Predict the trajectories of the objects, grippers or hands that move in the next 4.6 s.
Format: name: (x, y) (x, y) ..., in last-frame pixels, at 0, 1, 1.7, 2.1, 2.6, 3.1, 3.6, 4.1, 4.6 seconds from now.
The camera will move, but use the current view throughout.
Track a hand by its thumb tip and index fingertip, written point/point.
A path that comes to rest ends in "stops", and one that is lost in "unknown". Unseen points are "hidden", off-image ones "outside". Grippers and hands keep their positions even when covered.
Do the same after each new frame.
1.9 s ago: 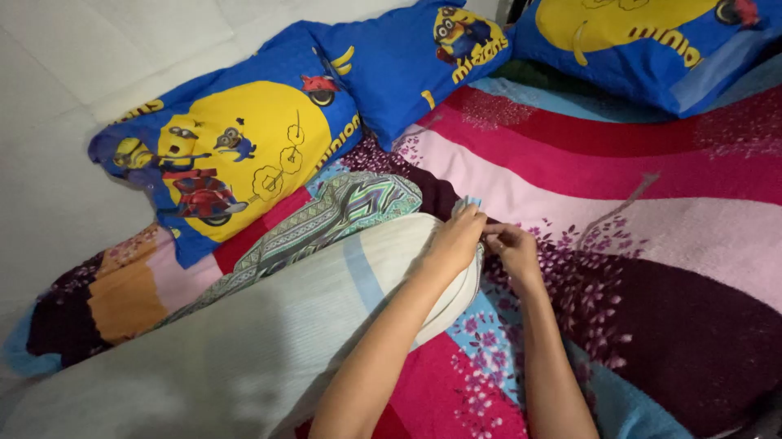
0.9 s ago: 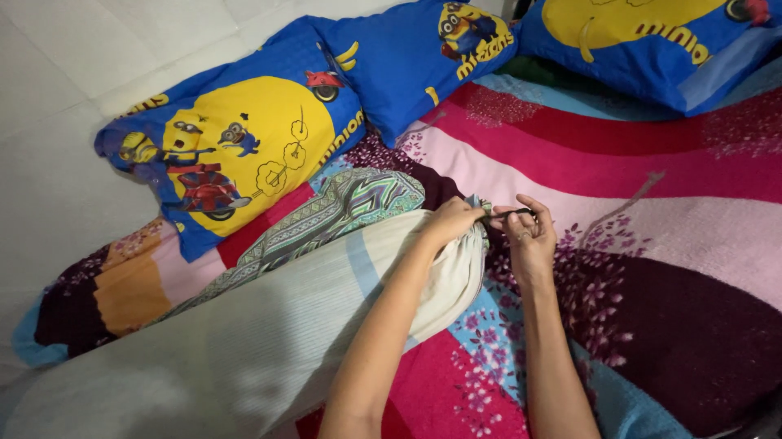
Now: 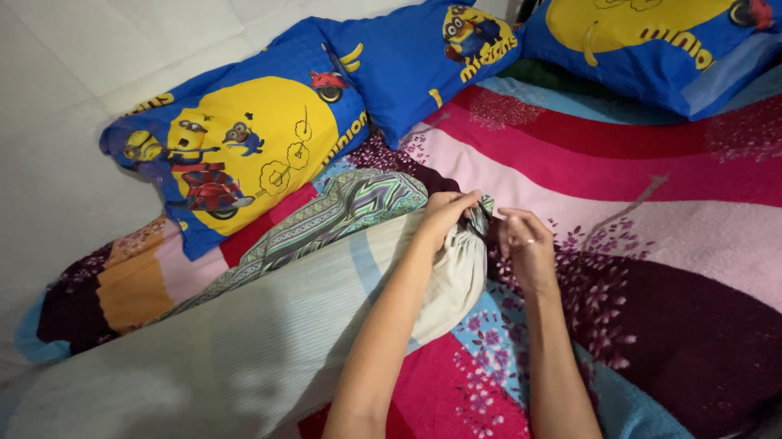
long bolster pillow in pale blue-striped cover: (257, 338) (255, 334) (257, 335) (256, 341) (249, 339) (253, 332) (278, 316) (270, 329) (269, 338)
left hand: (481, 192)/(479, 203) (487, 211)/(490, 193) (444, 171)/(431, 150) (368, 123)/(351, 83) (332, 128)/(330, 134) (491, 228)/(468, 220) (497, 209)/(488, 197) (493, 186)/(473, 180) (455, 140)/(427, 139)
right hand: (512, 217)/(503, 207) (500, 216)/(503, 211) (509, 208)/(494, 198) (514, 211)/(506, 203) (515, 227)/(519, 212) (513, 224)/(521, 208) (513, 205)/(520, 206) (539, 209)/(526, 214) (563, 223)/(549, 233)

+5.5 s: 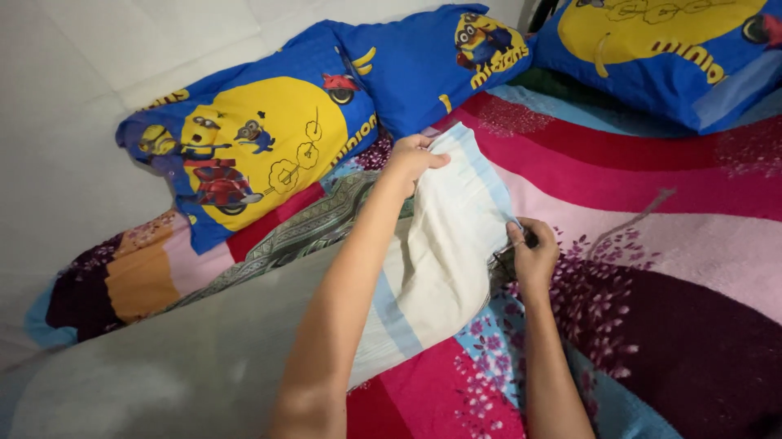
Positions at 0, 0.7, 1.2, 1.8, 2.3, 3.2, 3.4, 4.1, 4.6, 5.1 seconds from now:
long bolster pillow in pale blue-striped cover: (259, 346) (256, 342) (253, 345) (252, 346) (251, 349) (264, 339) (265, 341) (257, 345) (237, 350) (225, 359)
left hand: (450, 158)/(437, 142) (433, 152)/(421, 154) (405, 178)/(406, 171) (395, 204)/(401, 217) (408, 196)/(408, 199) (409, 216)/(406, 224) (405, 217)/(398, 224) (394, 212)/(383, 210) (395, 188)/(403, 170) (433, 242)/(434, 240)
right hand: (508, 222)/(516, 218) (491, 229)/(497, 229) (496, 236)/(491, 230) (468, 264)/(464, 248) (479, 292)/(460, 235) (473, 270)/(473, 242) (480, 281)/(477, 254) (446, 254)/(440, 243) (398, 228)/(389, 231) (393, 283)/(391, 257)

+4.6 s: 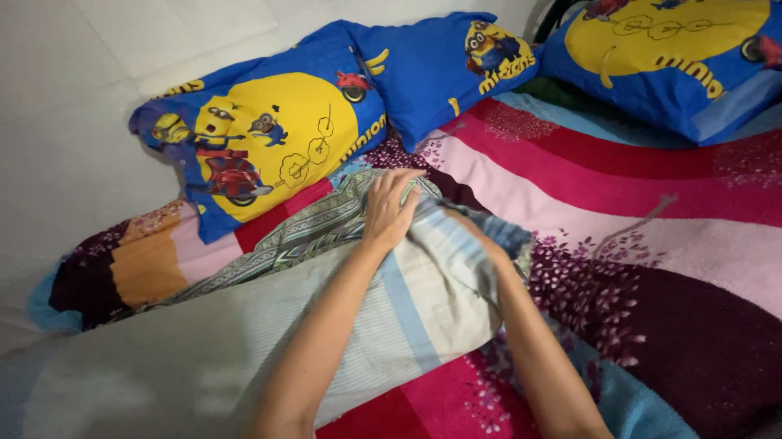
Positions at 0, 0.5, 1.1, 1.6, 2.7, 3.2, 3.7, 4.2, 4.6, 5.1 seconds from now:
long bolster pillow in pale blue-striped cover: (254, 345) (240, 355) (248, 352) (268, 330) (300, 300) (297, 328) (265, 351) (240, 346) (221, 329) (211, 317)
left hand: (415, 189)/(424, 171) (450, 243)/(451, 242) (461, 220)/(438, 220) (448, 222)/(437, 226) (386, 209)/(375, 208) (400, 209)/(417, 200) (517, 349)/(520, 327) (500, 336)/(503, 325) (444, 315)/(454, 302) (427, 258)/(425, 259)
right hand: (420, 228)/(410, 231) (411, 283)/(409, 257) (479, 277)/(488, 270) (494, 273)/(487, 266) (478, 219)/(452, 190) (449, 222)/(441, 247) (459, 237)/(447, 264) (458, 221)/(445, 247) (450, 244)/(428, 251) (439, 237)/(423, 230)

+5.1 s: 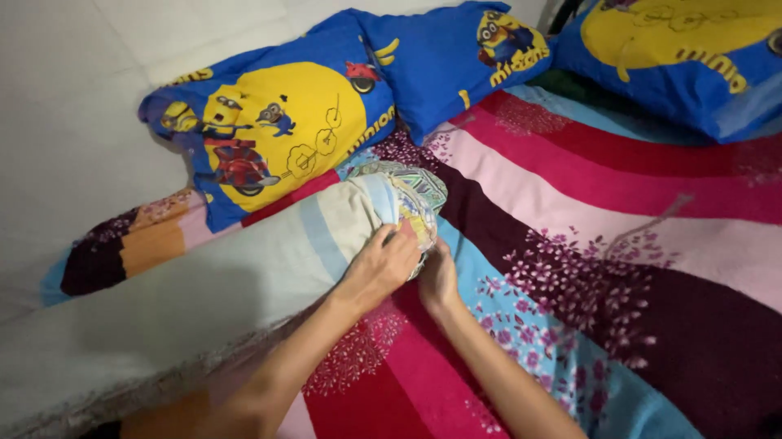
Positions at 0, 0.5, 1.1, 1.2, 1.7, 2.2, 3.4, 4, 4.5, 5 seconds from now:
long bolster pillow in pale blue-striped cover: (208, 302) (208, 301) (199, 294) (193, 297) (178, 318) (169, 326) (176, 323) (160, 328) (151, 344) (152, 349)
left hand: (416, 252)/(414, 252) (400, 277)/(414, 239) (160, 329)/(154, 321) (155, 334)/(156, 321) (171, 335)/(179, 340) (158, 337)/(184, 357) (165, 352)/(186, 366) (180, 365)/(200, 382) (203, 378)/(206, 401) (418, 263)/(366, 219)
right hand: (433, 231)/(418, 224) (390, 279)/(422, 253) (400, 275)/(419, 260) (400, 267)/(416, 258) (373, 297)/(401, 277) (381, 219)/(408, 212) (347, 251)/(369, 255) (352, 266)/(375, 272) (366, 282)/(389, 291) (386, 287)/(397, 290)

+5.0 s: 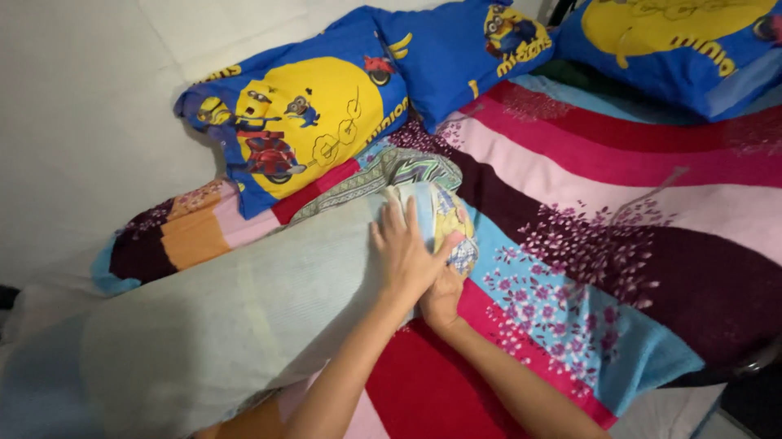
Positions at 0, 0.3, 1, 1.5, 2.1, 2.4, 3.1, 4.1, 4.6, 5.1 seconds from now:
long bolster pillow in pale blue-striped cover: (226, 317) (235, 314) (226, 325) (230, 329) (231, 334) (232, 344) (276, 307) (241, 361) (269, 264) (312, 249)
left hand: (460, 234)/(410, 198) (441, 213)/(409, 190) (408, 199)/(399, 206) (395, 201)/(389, 210) (401, 221)/(399, 216) (419, 233)/(413, 221) (463, 274)/(451, 259) outside/(329, 429) (256, 320)/(269, 303) (356, 254)/(320, 224)
right hand: (421, 263)/(431, 266) (419, 270)/(428, 263) (408, 272)/(424, 265) (416, 283)/(424, 268) (429, 306)/(436, 295) (467, 307)/(465, 295) (470, 236)/(461, 253) (476, 264)/(464, 269) (497, 266)/(488, 241) (494, 237)/(496, 229)

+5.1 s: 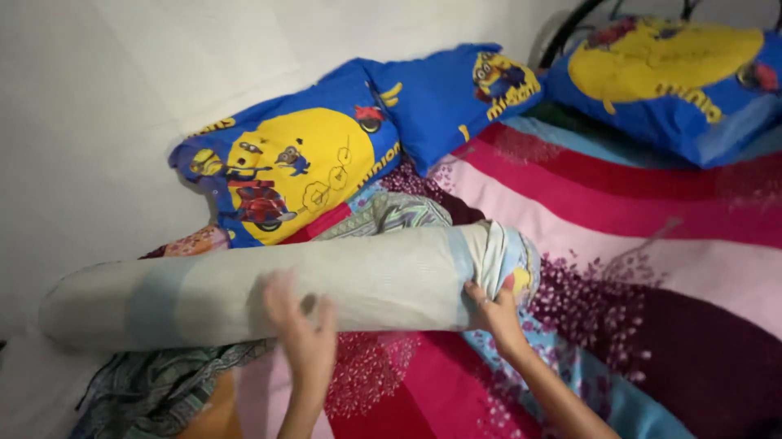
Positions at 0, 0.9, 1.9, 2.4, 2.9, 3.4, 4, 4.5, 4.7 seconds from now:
long bolster pillow in pale blue-striped cover: (291, 290) (276, 295) (276, 317) (288, 319) (284, 329) (260, 360) (259, 352) (259, 360) (258, 359)
left hand: (329, 300)/(293, 271) (408, 256)/(407, 243) (500, 281)/(465, 246) (457, 246)/(456, 246) (445, 256)/(449, 241) (455, 286)/(438, 255) (459, 306)/(458, 291) (473, 321)/(478, 302) (475, 343)/(481, 310)
right hand: (471, 283)/(475, 273) (451, 271)/(470, 256) (456, 341)/(452, 335) (469, 341)/(467, 311) (462, 339)/(472, 328) (496, 277)/(471, 289) (472, 237)/(460, 283) (472, 236)/(450, 264) (460, 238)/(462, 250)

